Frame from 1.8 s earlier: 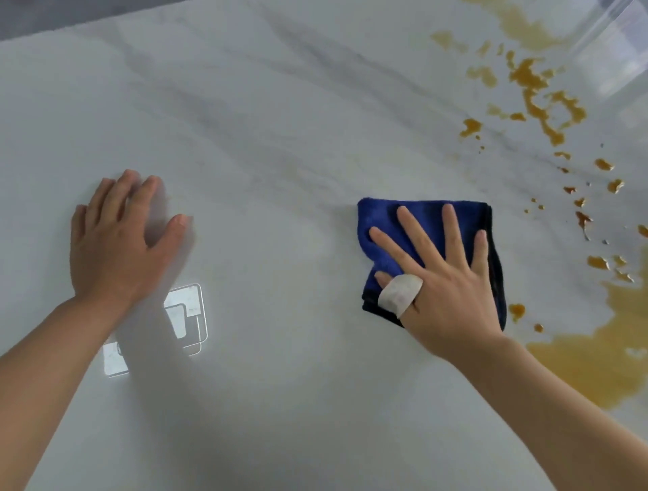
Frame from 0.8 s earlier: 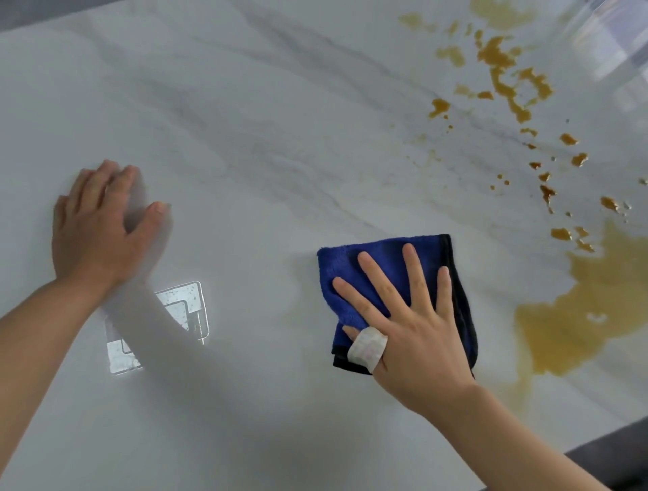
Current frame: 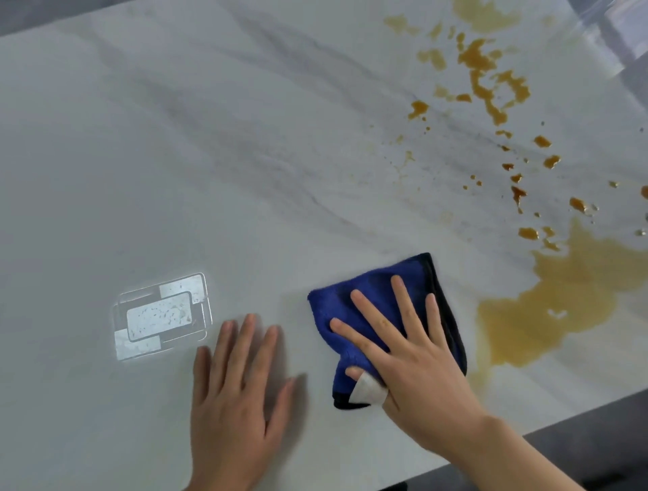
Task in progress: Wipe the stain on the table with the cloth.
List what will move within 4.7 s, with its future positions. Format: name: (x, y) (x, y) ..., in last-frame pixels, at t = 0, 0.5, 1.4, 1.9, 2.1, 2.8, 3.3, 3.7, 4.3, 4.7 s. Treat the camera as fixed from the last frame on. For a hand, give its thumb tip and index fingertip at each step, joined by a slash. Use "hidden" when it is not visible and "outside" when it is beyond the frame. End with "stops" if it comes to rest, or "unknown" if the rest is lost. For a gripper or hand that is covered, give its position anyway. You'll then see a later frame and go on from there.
blue cloth with black trim: (387, 332) (368, 317) (465, 379) (467, 322) (506, 385) (536, 374) (497, 267) (430, 274) (482, 231) (398, 218)
right hand: (352, 355)/(342, 317) (323, 350)/(311, 303) (402, 408)/(399, 347) (412, 340)/(408, 290) (433, 396)/(434, 338) (463, 396)/(457, 336) (441, 291)/(435, 244) (384, 309)/(368, 265) (434, 248)/(422, 208) (356, 248)/(338, 209)

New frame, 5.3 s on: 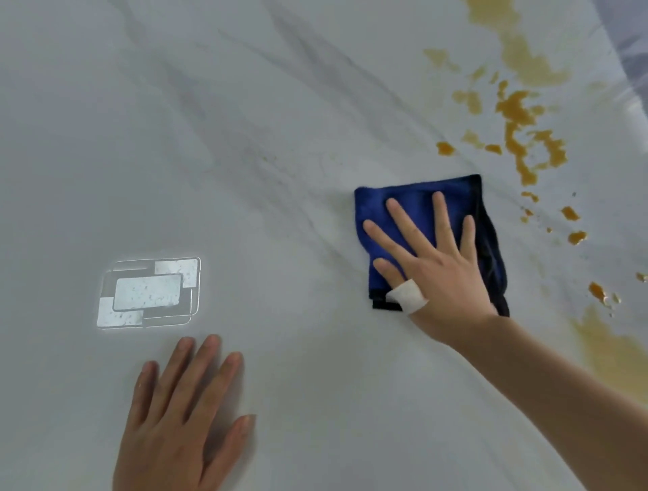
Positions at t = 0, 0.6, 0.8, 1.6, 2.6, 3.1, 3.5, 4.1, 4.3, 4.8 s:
blue cloth with black trim: (428, 244) (443, 172) (456, 186) (459, 181) (402, 205) (460, 113) (414, 82) (414, 57) (448, 42) (393, 47)
left hand: (248, 403)/(233, 349) (246, 402)/(231, 349) (246, 403)/(233, 350) (292, 272)/(273, 234) (310, 178)/(294, 154) (314, 169)/(295, 152) (314, 169)/(294, 148) (317, 162)/(298, 139) (317, 163)/(297, 136) (315, 167)/(294, 135)
right hand: (382, 263)/(372, 216) (398, 177)/(397, 133) (410, 191)/(411, 147) (405, 198)/(411, 145) (353, 222)/(348, 193) (412, 124)/(410, 90) (372, 89)/(366, 49) (373, 67)/(368, 25) (409, 50)/(410, 8) (350, 66)/(345, 14)

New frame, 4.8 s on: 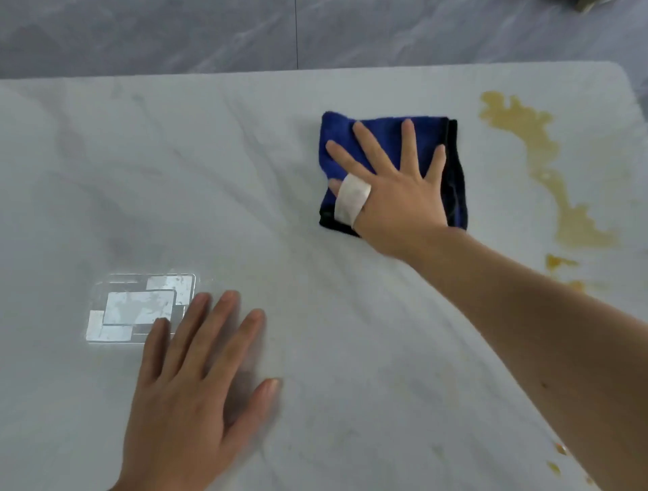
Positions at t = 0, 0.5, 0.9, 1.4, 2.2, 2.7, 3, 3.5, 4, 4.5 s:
blue cloth with black trim: (391, 176) (391, 162) (480, 117) (469, 117) (519, 105) (492, 223) (528, 174) (458, 284) (512, 270) (497, 234)
right hand: (336, 192)/(333, 133) (337, 176)/(329, 124) (426, 120)/(434, 69) (410, 121)/(415, 75) (463, 119)/(465, 68) (434, 245)/(423, 198) (474, 179)/(474, 126) (397, 312)/(384, 268) (447, 268)/(458, 206) (441, 244)/(437, 186)

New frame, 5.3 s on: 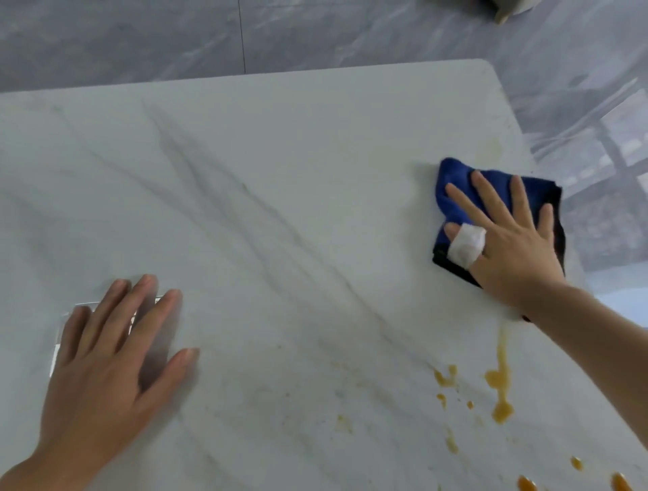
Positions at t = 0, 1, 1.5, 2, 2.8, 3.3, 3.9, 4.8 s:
blue cloth with black trim: (499, 233) (450, 330) (370, 338) (312, 404) (474, 374) (503, 442) outside outside
left hand: (187, 345)/(178, 295) (192, 341)/(174, 294) (192, 345)/(174, 293) (187, 349)/(174, 293) (187, 349)/(177, 291) (188, 351)/(175, 291) (184, 344)/(172, 288) outside
right hand: (449, 229)/(454, 182) (394, 354)/(384, 303) (342, 368)/(314, 308) (265, 446)/(226, 388) (418, 380)/(410, 315) (452, 441)/(425, 383) outside/(422, 438) (389, 488)/(372, 452)

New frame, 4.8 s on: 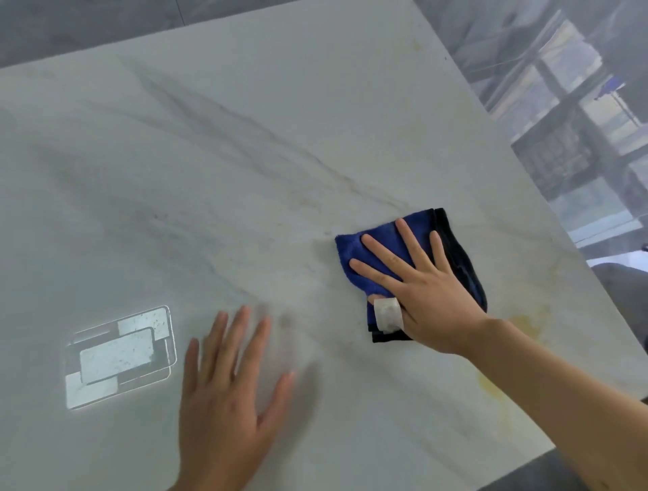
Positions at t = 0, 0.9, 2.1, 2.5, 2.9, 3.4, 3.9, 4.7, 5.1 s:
blue cloth with black trim: (411, 275) (382, 322) (475, 282) (517, 217) (504, 304) (522, 276) (451, 286) (436, 330) (437, 421)
left hand: (287, 362)/(265, 320) (315, 396)/(284, 353) (323, 395)/(292, 349) (324, 396)/(292, 352) (325, 396)/(293, 352) (326, 399)/(290, 355) (326, 399)/(287, 354) (320, 401)/(285, 355) (320, 400)/(285, 355)
right hand: (377, 293)/(355, 253) (337, 355)/(323, 308) (428, 296)/(408, 260) (465, 220)/(465, 179) (455, 322)/(435, 286) (473, 294)/(456, 247) (412, 311)/(389, 269) (395, 351)/(379, 307) (399, 486)/(376, 429)

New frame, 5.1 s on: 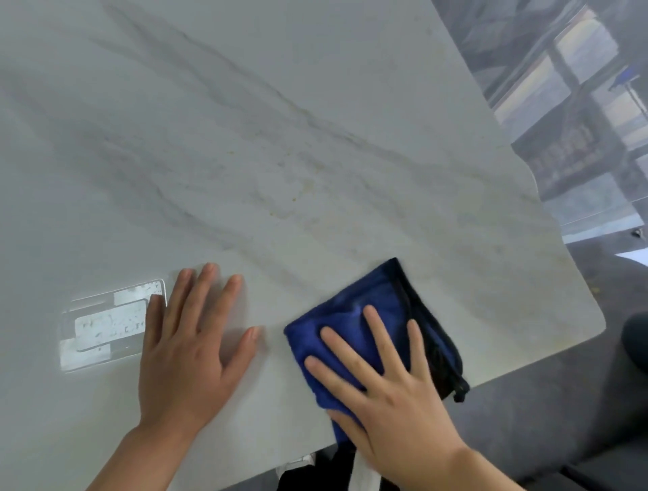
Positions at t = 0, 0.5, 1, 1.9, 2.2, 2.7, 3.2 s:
blue cloth with black trim: (373, 350) (409, 334) (435, 284) (545, 274) (555, 322) (545, 332) (549, 324)
right hand: (326, 405)/(312, 356) (352, 362)/(348, 307) (385, 303)/(377, 261) (491, 266)/(500, 224) (507, 337)/(505, 282) (499, 357)/(509, 328) (530, 356)/(527, 329)

